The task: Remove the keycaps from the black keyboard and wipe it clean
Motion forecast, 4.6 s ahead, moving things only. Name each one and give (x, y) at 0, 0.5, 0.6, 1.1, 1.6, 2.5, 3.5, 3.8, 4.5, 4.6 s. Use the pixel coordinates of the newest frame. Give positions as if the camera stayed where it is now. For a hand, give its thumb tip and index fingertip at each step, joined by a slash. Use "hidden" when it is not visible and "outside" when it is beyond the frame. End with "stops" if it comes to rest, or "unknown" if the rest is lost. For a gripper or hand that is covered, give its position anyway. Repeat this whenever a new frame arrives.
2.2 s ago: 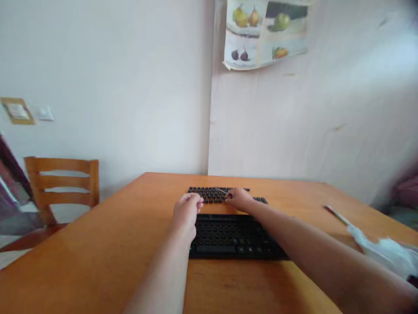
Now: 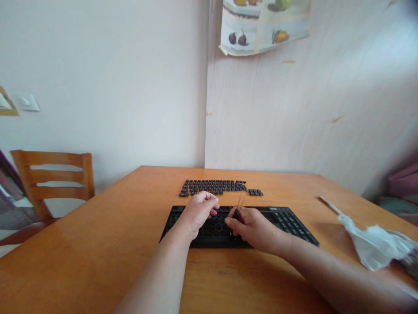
wire keycap puller with black handle: (236, 215) (241, 212) (247, 206) (247, 206) (250, 204) (243, 195) (232, 188) stops
small black keycap: (231, 233) (233, 230) (236, 221) (230, 212) (223, 207) (233, 199) (227, 191) stops
left hand: (218, 200)/(217, 203) (224, 210)/(224, 210) (224, 210)/(224, 210) (227, 212)/(228, 210) (226, 210)/(225, 207) (208, 193)/(207, 194) (202, 190)/(202, 193) (202, 190)/(202, 193) (205, 192)/(205, 194) (205, 192)/(205, 194)
right hand: (228, 221)/(231, 226) (231, 213)/(235, 221) (235, 207)/(238, 217) (236, 205)/(237, 209) (243, 201)/(240, 208) (236, 201)/(235, 201) (229, 193)/(228, 195) (228, 192)/(228, 194) (233, 195)/(227, 195) (233, 194)/(226, 195)

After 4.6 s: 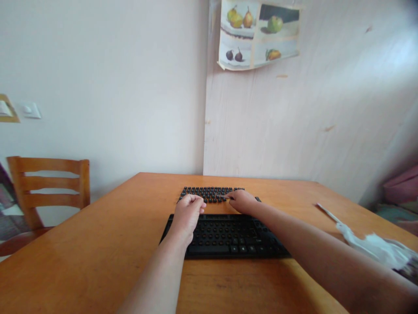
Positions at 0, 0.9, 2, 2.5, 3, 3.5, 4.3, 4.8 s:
wire keycap puller with black handle: (233, 197) (232, 198) (248, 216) (246, 225) (241, 226) (247, 223) (254, 215) (251, 221)
small black keycap: hidden hidden (237, 241) (237, 241) (235, 242) (237, 238) (232, 223) (227, 217)
left hand: (204, 200)/(203, 202) (204, 200)/(204, 202) (214, 205)/(213, 209) (216, 206)/(214, 210) (220, 209)/(219, 213) (226, 217)/(224, 218) (231, 220)/(231, 217) (229, 223)/(227, 216)
right hand: (232, 202)/(225, 202) (230, 203)/(224, 201) (241, 225)/(239, 223) (237, 231)/(239, 234) (232, 230)/(236, 236) (234, 225)/(240, 235) (242, 209)/(244, 219) (239, 216)/(243, 227)

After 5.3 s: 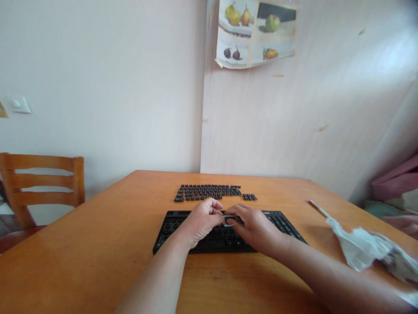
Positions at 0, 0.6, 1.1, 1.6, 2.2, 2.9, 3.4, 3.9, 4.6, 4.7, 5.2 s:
wire keycap puller with black handle: (238, 219) (238, 192) (232, 191) (230, 193) (243, 188) (251, 215) (246, 221) (247, 219) (259, 209) (258, 209) (248, 219)
small black keycap: (222, 215) (231, 198) (227, 196) stops
small black keycap: hidden hidden hidden hidden hidden (239, 235) (239, 235) (238, 232) (243, 221) (240, 218) (229, 217)
left hand: (227, 219)/(223, 210) (203, 197)/(202, 197) (203, 198)/(202, 198) (204, 199)/(203, 199) (206, 200)/(206, 202) (213, 204)/(213, 207) (214, 204)/(213, 207) (221, 210)/(220, 211) (224, 217)/(224, 215) (226, 216)/(225, 215) (232, 220)/(229, 215)
right hand: (231, 222)/(226, 219) (233, 200)/(234, 200) (230, 198)/(229, 198) (228, 199)/(228, 199) (239, 182)/(236, 192) (241, 223)/(243, 224) (237, 229)/(240, 230) (233, 219)/(241, 232) (247, 201)/(247, 215) (246, 202)/(245, 215) (234, 216)/(235, 225)

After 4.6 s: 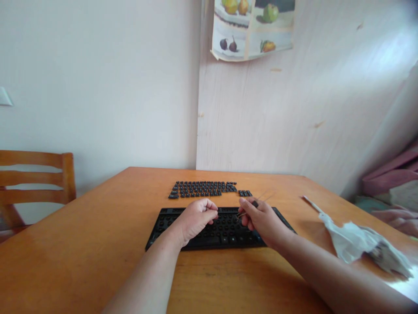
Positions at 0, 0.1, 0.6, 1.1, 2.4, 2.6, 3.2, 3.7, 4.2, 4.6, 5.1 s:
wire keycap puller with black handle: (253, 205) (252, 205) (242, 215) (243, 214) (233, 191) (232, 191) (229, 192) (235, 183) (258, 201) (258, 207) (253, 216)
small black keycap: (237, 217) (234, 215) (223, 213) (221, 210) (226, 193) stops
left hand: (218, 213)/(218, 212) (220, 213)/(220, 211) (226, 217)/(223, 211) (223, 215)/(220, 207) (198, 192)/(197, 196) (200, 192)/(198, 196) (201, 193)/(200, 197) (202, 193)/(200, 197) (207, 198)/(206, 202) (209, 199)/(208, 203) (210, 201)/(209, 205)
right hand: (241, 198)/(241, 211) (240, 199)/(239, 211) (228, 212)/(229, 222) (233, 209)/(227, 213) (229, 196)/(227, 194) (227, 196)/(226, 194) (226, 195)/(225, 194) (228, 185)/(230, 190) (250, 190)/(247, 207) (250, 216)/(248, 214) (248, 227)/(245, 224)

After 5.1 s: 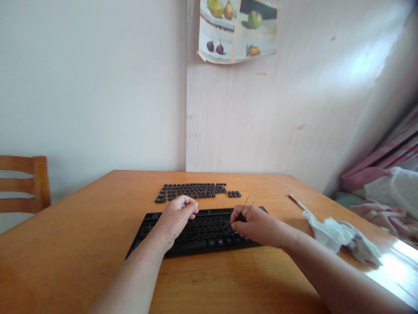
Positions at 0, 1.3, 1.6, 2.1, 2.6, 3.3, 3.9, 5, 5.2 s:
wire keycap puller with black handle: (241, 217) (239, 216) (243, 214) (250, 208) (238, 218) (235, 216) (238, 193) (230, 191) (230, 191)
wide black keycap: (233, 233) (233, 233) (234, 232) (229, 224) (220, 220) (215, 215) (224, 194) stops
left hand: (197, 204)/(197, 208) (208, 213)/(206, 216) (207, 215)/(206, 216) (212, 213)/(210, 215) (219, 223)/(215, 223) (211, 217)/(209, 215) (198, 201)/(196, 203) (190, 195)/(189, 199) (190, 195)/(189, 199)
right hand: (236, 229)/(233, 226) (226, 209)/(231, 227) (231, 203)/(233, 224) (237, 197)/(236, 213) (223, 212)/(226, 223) (224, 214)/(221, 212) (231, 197)/(231, 199) (227, 196)/(227, 197) (226, 195)/(225, 195)

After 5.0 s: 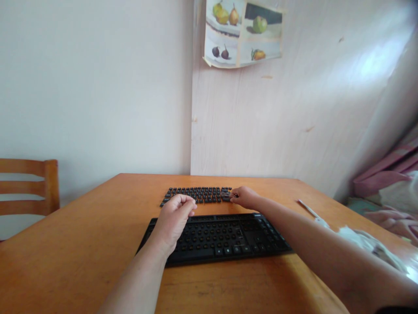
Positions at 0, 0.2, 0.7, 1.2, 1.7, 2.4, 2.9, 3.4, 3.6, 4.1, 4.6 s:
wire keycap puller with black handle: (236, 195) (236, 195) (236, 196) (235, 195) (264, 185) (298, 200) (290, 200) (269, 224) (265, 224) (264, 222) (269, 213)
left hand: (196, 200)/(195, 204) (196, 200)/(195, 205) (197, 201)/(196, 206) (198, 202)/(197, 207) (192, 200)/(191, 204) (162, 196)/(158, 197) (154, 195)/(150, 198) (211, 213)/(208, 216) (218, 222)/(216, 223) (231, 238)/(232, 242) (232, 247)/(241, 240)
right hand: (233, 201)/(232, 202) (232, 200)/(230, 199) (231, 201)/(228, 202) (231, 200)/(228, 200) (254, 186)/(253, 192) (296, 190)/(290, 196) (287, 196)/(288, 197) (261, 217)/(260, 223) (254, 223)/(252, 227) (255, 222)/(251, 226) (263, 210)/(260, 216)

